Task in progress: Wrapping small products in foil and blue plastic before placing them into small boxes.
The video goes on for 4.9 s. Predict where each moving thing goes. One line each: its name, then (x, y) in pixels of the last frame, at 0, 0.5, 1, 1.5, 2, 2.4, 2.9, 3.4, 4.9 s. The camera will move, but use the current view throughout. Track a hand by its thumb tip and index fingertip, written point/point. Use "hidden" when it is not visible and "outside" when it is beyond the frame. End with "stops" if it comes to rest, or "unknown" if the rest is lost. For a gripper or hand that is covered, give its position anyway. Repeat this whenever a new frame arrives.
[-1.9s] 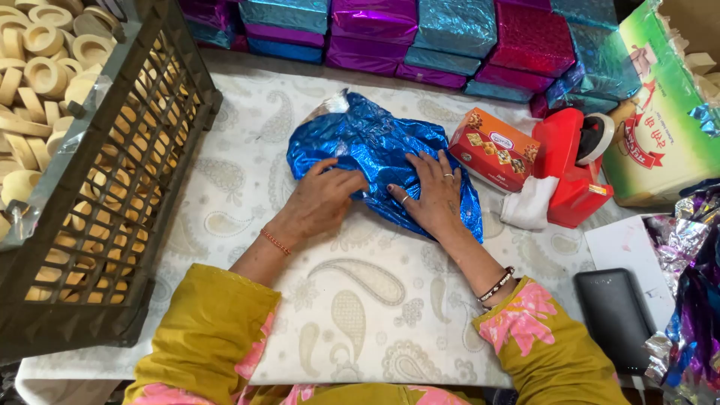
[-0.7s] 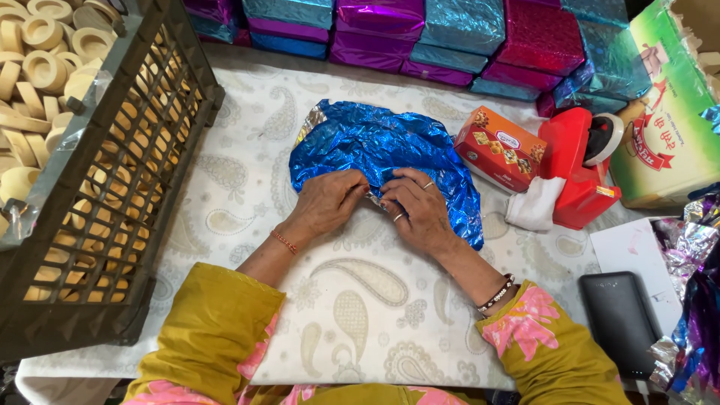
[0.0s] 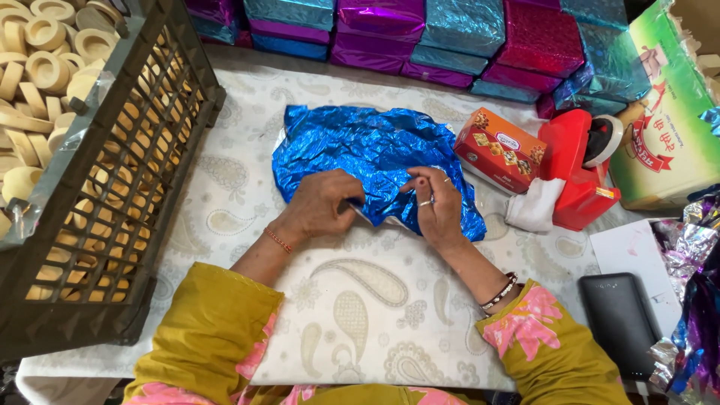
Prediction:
blue and silver foil wrapping sheet: (375, 160) (380, 171) (376, 173) (368, 174) (354, 196) (352, 195) (352, 193) (337, 206) (331, 248)
left hand: (348, 207)/(355, 203) (360, 223)/(343, 217) (352, 221)/(344, 158) (296, 142)/(287, 107) (361, 201)/(364, 163) (344, 180)/(338, 143) (320, 154)/(310, 127) (369, 205)/(368, 165) (368, 203)/(370, 215)
right hand: (417, 180)/(411, 174) (396, 190)/(398, 172) (368, 230)/(374, 176) (368, 235)/(371, 183) (372, 210)/(372, 176) (379, 202)/(396, 162) (392, 189)/(410, 161) (396, 185)/(410, 159) (411, 192)/(410, 183)

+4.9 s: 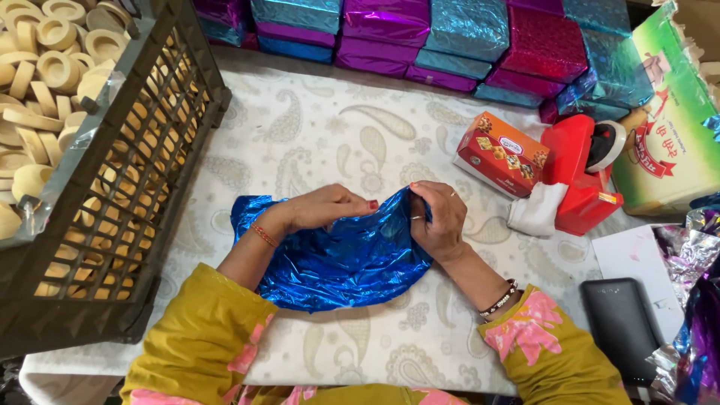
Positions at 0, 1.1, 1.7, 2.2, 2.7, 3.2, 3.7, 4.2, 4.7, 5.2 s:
blue and silver foil wrapping sheet: (335, 250) (329, 235) (333, 251) (366, 289) (370, 296) (354, 253) (353, 267) (354, 269) (353, 248) (348, 255)
left hand: (373, 205)/(374, 218) (349, 173)/(350, 176) (353, 191)/(367, 199) (393, 279)/(404, 258) (414, 311)/(402, 269) (345, 180)/(349, 175) (355, 178)/(362, 179) (374, 201)/(377, 202) (325, 148)/(328, 156) (335, 161)/(336, 161)
right hand: (416, 195)/(416, 186) (406, 188)/(409, 169) (422, 196)/(416, 173) (423, 179)/(424, 176) (430, 186)/(423, 181) (430, 174)/(428, 173) (422, 176)/(427, 174) (422, 174)/(426, 174) (428, 168)/(429, 167) (414, 176)/(419, 177)

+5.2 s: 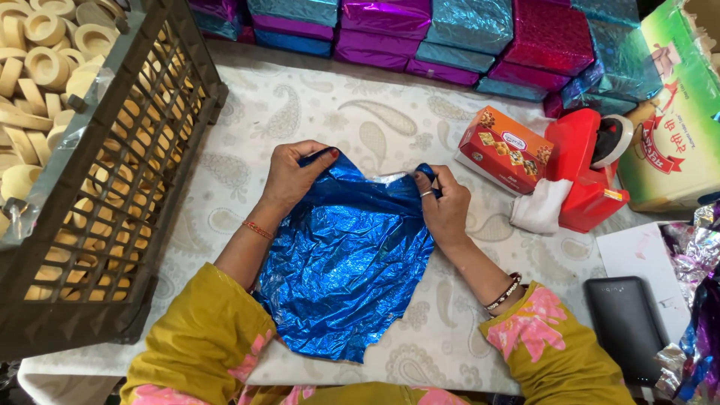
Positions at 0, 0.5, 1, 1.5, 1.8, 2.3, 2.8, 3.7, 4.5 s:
blue and silver foil wrapping sheet: (349, 253) (349, 241) (348, 229) (361, 220) (355, 211) (364, 220) (366, 205) (372, 197) (355, 171)
left hand: (336, 157)/(337, 157) (316, 133)/(314, 143) (297, 129)/(299, 140) (315, 138)/(321, 144) (302, 132)/(304, 149) (317, 148)/(320, 146) (313, 138)/(304, 122) (325, 167)/(323, 125) (317, 155)/(282, 109)
right hand: (416, 173)/(422, 174) (420, 169)/(427, 172) (421, 168)/(420, 166) (440, 159)/(434, 167) (435, 161)/(431, 161) (439, 163)/(441, 152) (443, 162)/(446, 157) (450, 168)/(461, 152) (438, 166)/(457, 149)

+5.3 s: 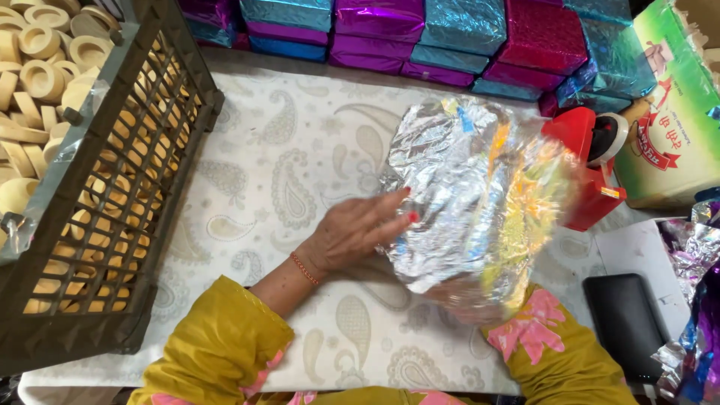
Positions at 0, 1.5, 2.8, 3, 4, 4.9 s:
blue and silver foil wrapping sheet: (475, 202) (408, 187) (375, 191) (370, 195) (380, 198) (360, 196)
left hand: (391, 227)/(412, 214) (385, 236)/(391, 182) (282, 138)/(273, 146) (277, 143)/(270, 146) (300, 146)/(287, 129) (360, 197)/(334, 150)
right hand: (382, 214)/(394, 178) (399, 195)/(410, 167) (388, 206)/(397, 170) (384, 208)/(388, 171) (400, 194)/(402, 174) (393, 202)/(390, 192)

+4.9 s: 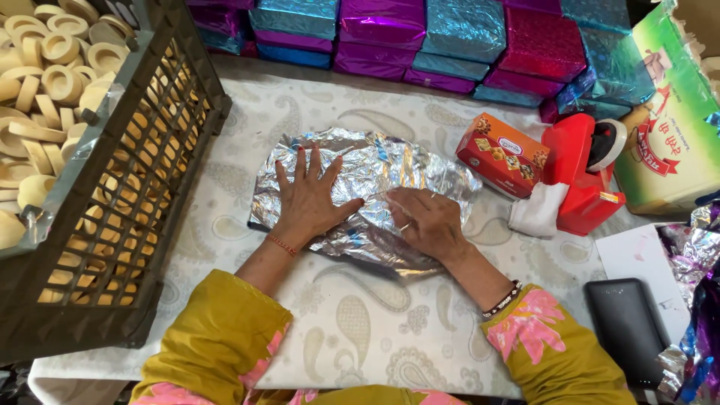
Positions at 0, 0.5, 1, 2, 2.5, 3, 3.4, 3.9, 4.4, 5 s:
blue and silver foil wrapping sheet: (362, 200) (361, 236) (370, 210) (382, 203) (395, 206) (397, 203) (395, 204) (392, 204) (386, 209) (385, 206)
small orange printed box: (502, 155) (502, 155) (502, 155) (502, 155) (502, 155) (495, 154) (489, 167) (490, 168) (382, 184) (380, 199)
left hand: (362, 202)/(337, 156) (358, 228)/(362, 174) (383, 225)/(381, 183) (352, 190)/(352, 157) (376, 215)/(379, 182) (374, 216)/(378, 184) (373, 217)/(377, 186) (373, 219)/(377, 188) (342, 167)/(339, 139) (358, 182)/(348, 145)
right hand: (394, 207)/(391, 196) (375, 242)/(368, 209) (389, 208)/(391, 178) (380, 221)/(380, 191) (413, 187)/(422, 159) (499, 156)/(521, 131) (492, 168)/(526, 151) (498, 166)/(519, 148) (418, 206)/(404, 177) (377, 241)/(380, 201)

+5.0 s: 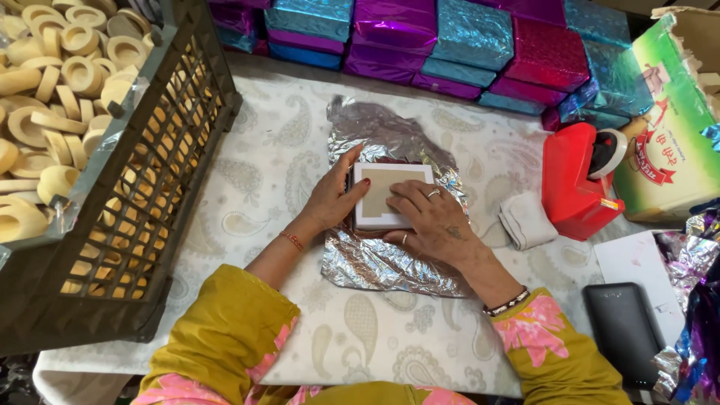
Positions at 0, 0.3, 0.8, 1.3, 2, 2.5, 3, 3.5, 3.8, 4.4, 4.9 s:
blue and silver foil wrapping sheet: (394, 205) (394, 214) (406, 214) (401, 225) (363, 231) (380, 194) (388, 218) (385, 222) (398, 215) stops
small orange printed box: (393, 197) (394, 200) (396, 202) (401, 209) (364, 213) (381, 179) (384, 202) (388, 206) (397, 201) stops
left hand: (369, 180)/(359, 143) (346, 164)/(327, 128) (392, 194)/(397, 139) (392, 188)/(405, 172) (346, 219)/(371, 191) (370, 182)/(390, 156) (372, 215)/(394, 179) (368, 211)/(392, 183) (371, 179)/(382, 140) (386, 216)/(401, 186) (378, 199)/(390, 190)
right hand: (387, 239)/(392, 200) (385, 241)/(392, 202) (387, 236)/(394, 201) (390, 235)/(395, 201) (346, 247)/(354, 223) (371, 207)/(382, 172) (383, 238)/(385, 216) (374, 237)/(384, 199) (390, 221)/(402, 194) (383, 225)/(394, 190) (389, 229)/(393, 189)

